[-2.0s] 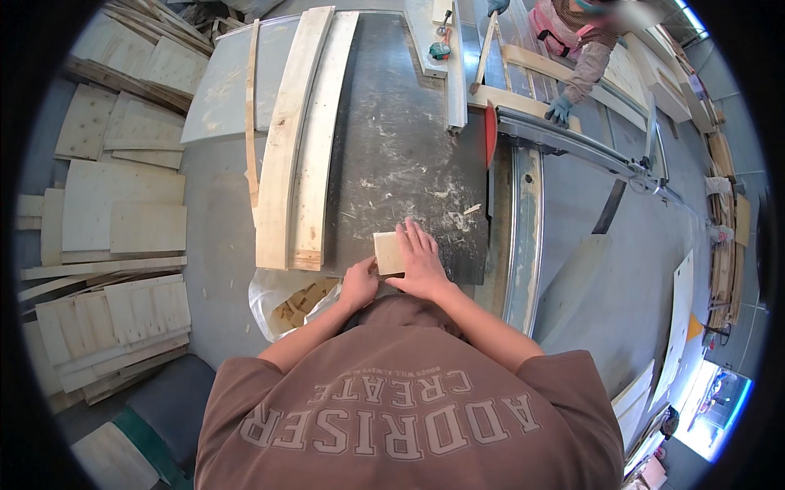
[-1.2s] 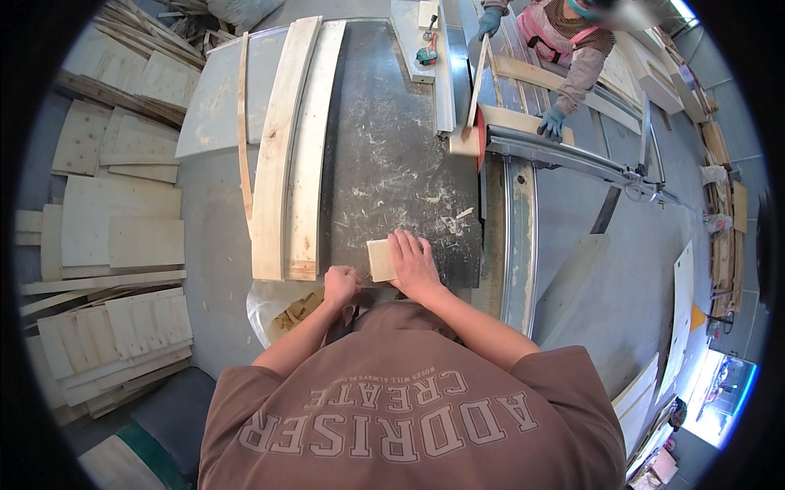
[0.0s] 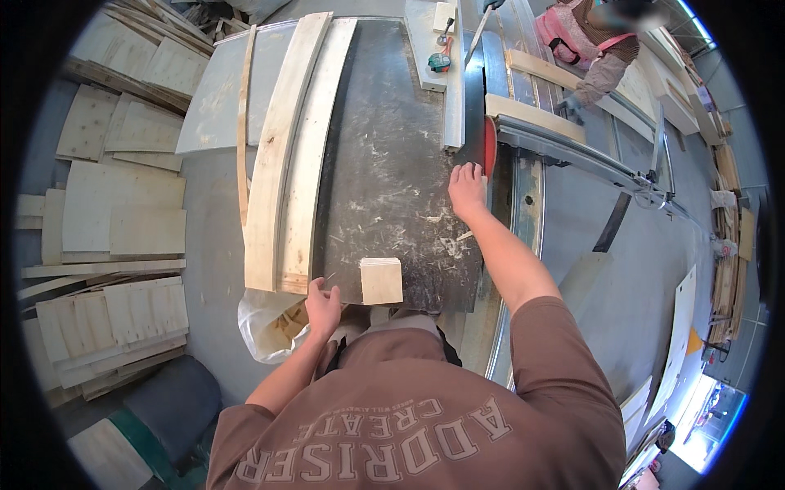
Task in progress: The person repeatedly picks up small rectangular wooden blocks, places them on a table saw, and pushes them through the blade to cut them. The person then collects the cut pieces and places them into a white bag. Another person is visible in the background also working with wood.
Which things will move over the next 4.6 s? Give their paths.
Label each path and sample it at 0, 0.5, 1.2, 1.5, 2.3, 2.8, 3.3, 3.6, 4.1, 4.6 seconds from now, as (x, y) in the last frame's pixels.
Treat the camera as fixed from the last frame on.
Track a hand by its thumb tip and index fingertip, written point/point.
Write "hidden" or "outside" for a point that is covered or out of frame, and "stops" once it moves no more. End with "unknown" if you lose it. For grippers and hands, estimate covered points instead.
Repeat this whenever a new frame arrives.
square wooden block with brown patch: (470, 186) (370, 264) (370, 300) (373, 300) (384, 294) (383, 291) (385, 289) (386, 289) (387, 286) (390, 282)
left hand: (335, 287)/(322, 280) (350, 277)/(345, 267) (386, 300)/(382, 253) (384, 301)/(383, 257) (377, 300)/(382, 257) (376, 299)/(381, 260) (376, 300)/(380, 260) (375, 300)/(381, 261) (374, 302)/(380, 261) (388, 295)/(396, 257)
right hand: (462, 190)/(460, 167) (408, 267)/(397, 230) (405, 262)/(409, 253) (401, 253)/(406, 251) (442, 271)/(448, 275) (403, 302)/(398, 260) (400, 295)/(398, 260) (401, 297)/(397, 262) (400, 298)/(397, 263) (346, 319)/(350, 273)

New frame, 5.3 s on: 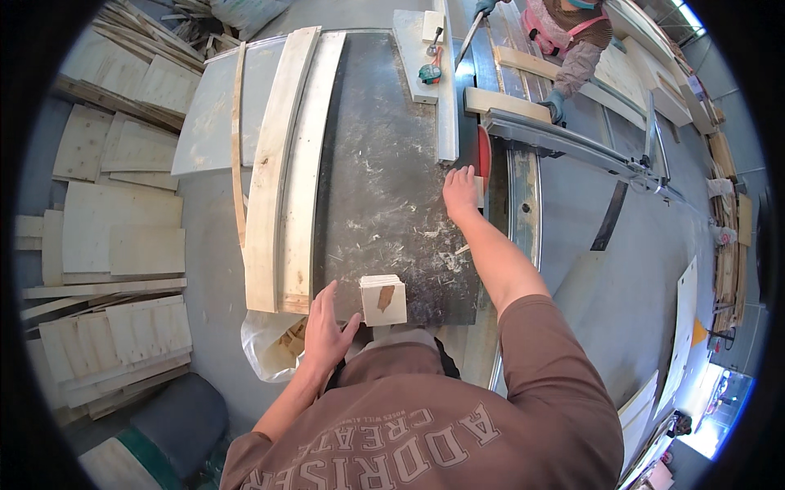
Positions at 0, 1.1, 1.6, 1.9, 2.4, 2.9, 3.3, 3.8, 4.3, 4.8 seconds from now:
square wooden block: (471, 191) (373, 303) (385, 302) (385, 304) (385, 301) (380, 299) (379, 301) (381, 300) (379, 301) hidden
square wooden block: hidden hidden hidden hidden hidden hidden (470, 168) (471, 203) (418, 244) (378, 300)
left hand: (357, 318)/(333, 282) (382, 306)/(373, 284) (381, 303)/(374, 283) (383, 304)/(381, 278) (382, 301)/(380, 278) (373, 298)/(366, 272) (371, 294)/(350, 266) (371, 297)/(356, 274) (370, 295)/(358, 276) (374, 297)/(363, 279)
right hand: (455, 192)/(456, 169) (381, 316)/(381, 273) (407, 279)/(390, 280) (420, 279)/(393, 281) (421, 273)/(388, 276) (419, 268)/(393, 277) (427, 264)/(430, 268) (456, 213)/(456, 189) (424, 270)/(430, 221) (376, 309)/(399, 261)

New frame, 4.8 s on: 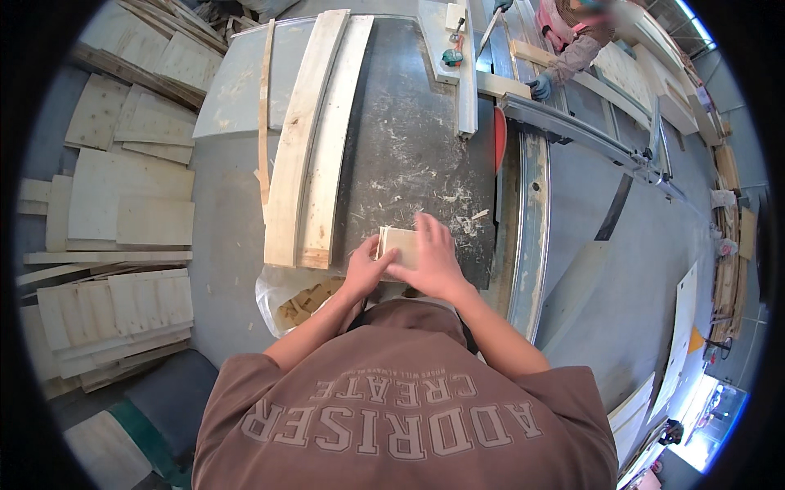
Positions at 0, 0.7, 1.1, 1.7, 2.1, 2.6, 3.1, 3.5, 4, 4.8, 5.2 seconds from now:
short stack of square wooden blocks: hidden (396, 245) (396, 245) (396, 245) (396, 245) (401, 250) (395, 263) (311, 298) hidden hidden hidden
square wooden block: (402, 249) (368, 286) (311, 298) (300, 304) hidden hidden hidden hidden hidden hidden hidden
white woven bag: (296, 300) (296, 300) (296, 300) (304, 305) (299, 295) (305, 295) (300, 291) (278, 290) (285, 295) (303, 297) (297, 297)
left hand: (395, 251)/(384, 238) (373, 298)/(364, 269) (315, 304)/(308, 297) (296, 298)/(291, 308) (284, 289)/(267, 288) (310, 321)/(302, 312) (282, 301)/(269, 303) (275, 311)/(275, 323) (250, 310)/(255, 324) (250, 286)/(241, 287) (328, 300)/(314, 285)
right hand: (399, 262)/(423, 215) (390, 291)/(398, 267) (363, 321)/(366, 307) (356, 331)/(354, 331) (352, 278)/(349, 267) (399, 252)/(408, 230) (390, 272)/(404, 239) (323, 305)/(307, 291) (308, 319)/(311, 300) (379, 254)/(382, 248) (464, 186)/(498, 196)

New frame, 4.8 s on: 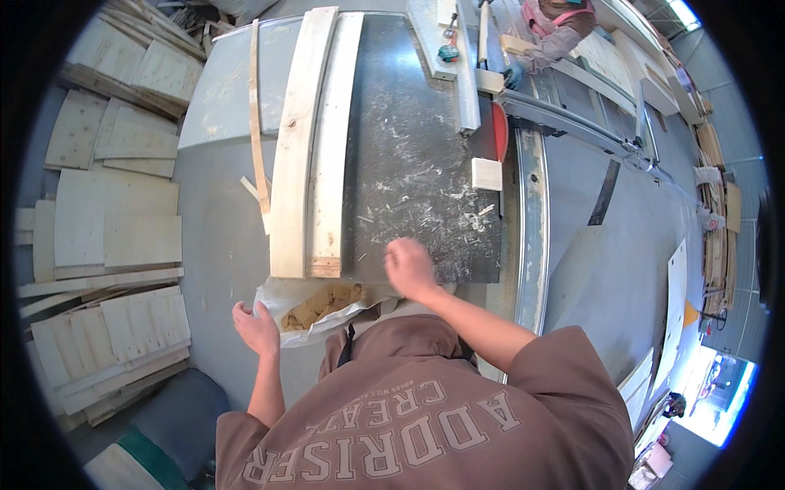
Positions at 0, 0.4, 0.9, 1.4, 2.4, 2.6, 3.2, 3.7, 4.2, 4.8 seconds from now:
square wooden block: (487, 174) (487, 174) (397, 242) hidden hidden hidden hidden hidden hidden hidden
long wooden plank: (294, 135) (294, 135) (294, 135) (294, 135) (294, 135) (309, 120) (302, 121) stops
left hand: (258, 303)/(248, 305) (340, 309)/(325, 295) (329, 330)/(328, 326) (340, 345)/(337, 347) (337, 238)/(311, 205) (307, 227)/(269, 205) (301, 233)/(264, 216) stops
right hand: (391, 258)/(393, 252) (466, 182)/(499, 190) (398, 267)/(418, 240) (347, 310)/(358, 307) (422, 266)/(427, 271) (421, 269)/(426, 274) stops

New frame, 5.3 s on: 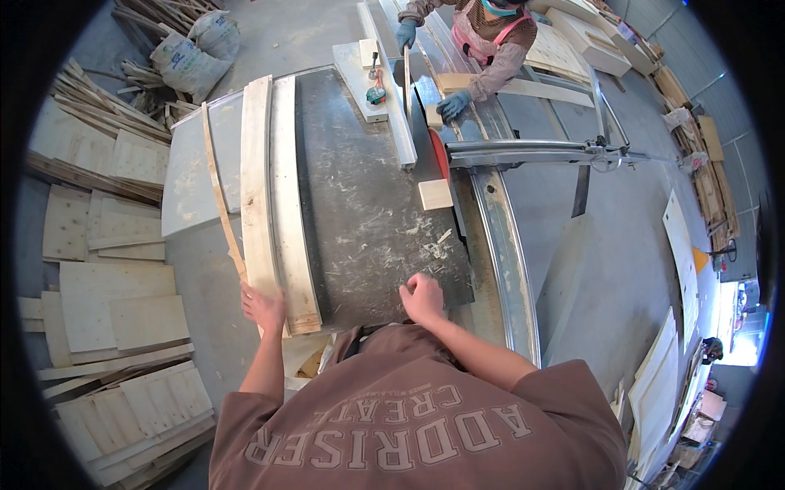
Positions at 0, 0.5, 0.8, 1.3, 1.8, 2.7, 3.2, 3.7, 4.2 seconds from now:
square wooden block: (435, 194) (436, 196) (423, 212) (383, 286) stops
long wooden plank: (255, 198) (259, 195) (259, 195) (255, 203) (265, 195) (290, 190) (289, 194) stops
left hand: (277, 291)/(240, 284) (317, 329)/(291, 314) (295, 322)/(265, 309) (285, 312)/(255, 306) (317, 295)/(277, 296) (334, 260)/(330, 259) (308, 273)/(298, 269) (286, 290)/(259, 283) (285, 266)/(259, 262)
right hand: (401, 287)/(411, 287) (423, 207)/(454, 206) (416, 233)/(442, 218) (386, 305)/(396, 267) (316, 284)/(315, 306) (336, 295)/(360, 305) (360, 306)/(373, 316) (369, 310)/(380, 319) (373, 312)/(385, 323)

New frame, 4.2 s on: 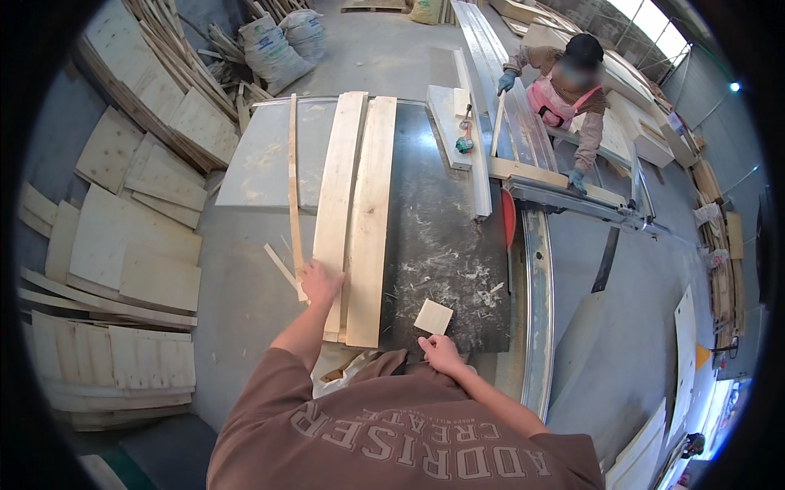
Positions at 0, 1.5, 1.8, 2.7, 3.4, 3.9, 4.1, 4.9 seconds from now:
square wooden block: hidden hidden hidden (493, 266) (476, 273) (429, 324) stops
long wooden plank: (335, 206) (351, 207) stops
left hand: (342, 276)/(315, 265) (396, 302)/(384, 266) (418, 333)/(436, 301) (421, 337)/(410, 305) (407, 343)/(392, 319) (418, 337)/(413, 327) (418, 336)/(415, 328) (424, 342)/(423, 331)
right hand: (419, 339)/(426, 351) (441, 339)/(444, 347) (439, 340)/(444, 347) (485, 282)/(508, 266) (473, 290)/(490, 268) (438, 336)/(442, 303) (435, 332)/(447, 319) (437, 343)/(438, 332)

